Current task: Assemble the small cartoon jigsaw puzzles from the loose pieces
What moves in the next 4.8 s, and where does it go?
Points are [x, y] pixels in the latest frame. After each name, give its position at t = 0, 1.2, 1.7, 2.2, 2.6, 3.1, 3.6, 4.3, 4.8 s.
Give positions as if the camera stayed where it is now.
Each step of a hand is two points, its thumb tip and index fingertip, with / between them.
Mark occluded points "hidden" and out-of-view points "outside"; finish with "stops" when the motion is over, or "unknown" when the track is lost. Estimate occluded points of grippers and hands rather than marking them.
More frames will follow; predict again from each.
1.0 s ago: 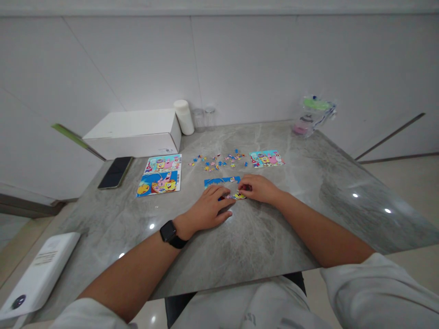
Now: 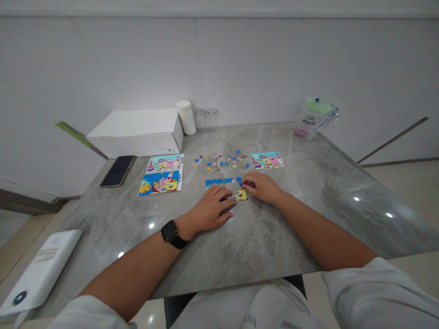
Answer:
small yellow puzzle piece: hidden hidden hidden [236, 167] [235, 169] [228, 165] [214, 180] [219, 185] [236, 188]
left hand: [233, 215]/[238, 205] [229, 204]/[233, 202] [229, 203]/[233, 199] [230, 202]/[234, 198] [229, 202]/[234, 198] [223, 192]/[224, 189] [216, 184]/[214, 187] [219, 188]/[219, 191] [232, 211]/[236, 204]

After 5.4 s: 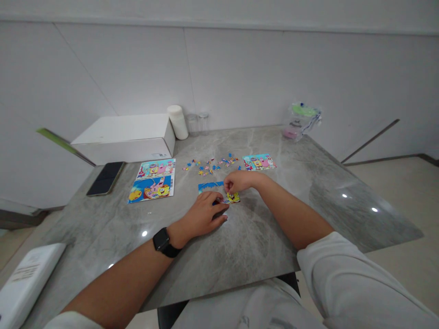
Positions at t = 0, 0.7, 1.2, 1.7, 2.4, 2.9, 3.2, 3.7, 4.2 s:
left hand: [227, 218]/[231, 209] [226, 219]/[230, 209] [226, 218]/[230, 208] [227, 219]/[230, 209] [227, 219]/[231, 208] [224, 212]/[228, 204] [214, 196]/[216, 187] [203, 203]/[202, 188] [203, 207]/[204, 190]
right hand: [233, 194]/[229, 195] [233, 194]/[228, 195] [232, 194]/[228, 194] [232, 195]/[229, 194] [233, 195]/[229, 192] [234, 175]/[230, 174] [237, 171]/[234, 170] [239, 197]/[233, 185] [238, 201]/[232, 189]

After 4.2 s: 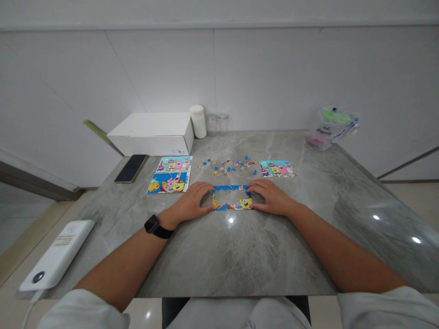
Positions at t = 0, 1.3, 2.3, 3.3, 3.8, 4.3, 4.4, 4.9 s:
small multicolored puzzle piece: hidden [249, 163] [251, 161] [247, 165] [233, 175] [233, 178] [235, 179] [245, 188]
left hand: [215, 208]/[217, 191] [210, 193]/[213, 188] [206, 190]/[210, 188] [225, 168]/[225, 165] [231, 178]/[230, 178] [233, 180]/[231, 183] [234, 181]/[232, 185] [239, 196]/[239, 197]
right hand: [250, 206]/[246, 193] [256, 187]/[253, 183] [254, 164]/[252, 160] [246, 166]/[248, 164] [234, 178]/[235, 176] [235, 180]/[234, 178] [236, 182]/[235, 179] [249, 190]/[245, 190]

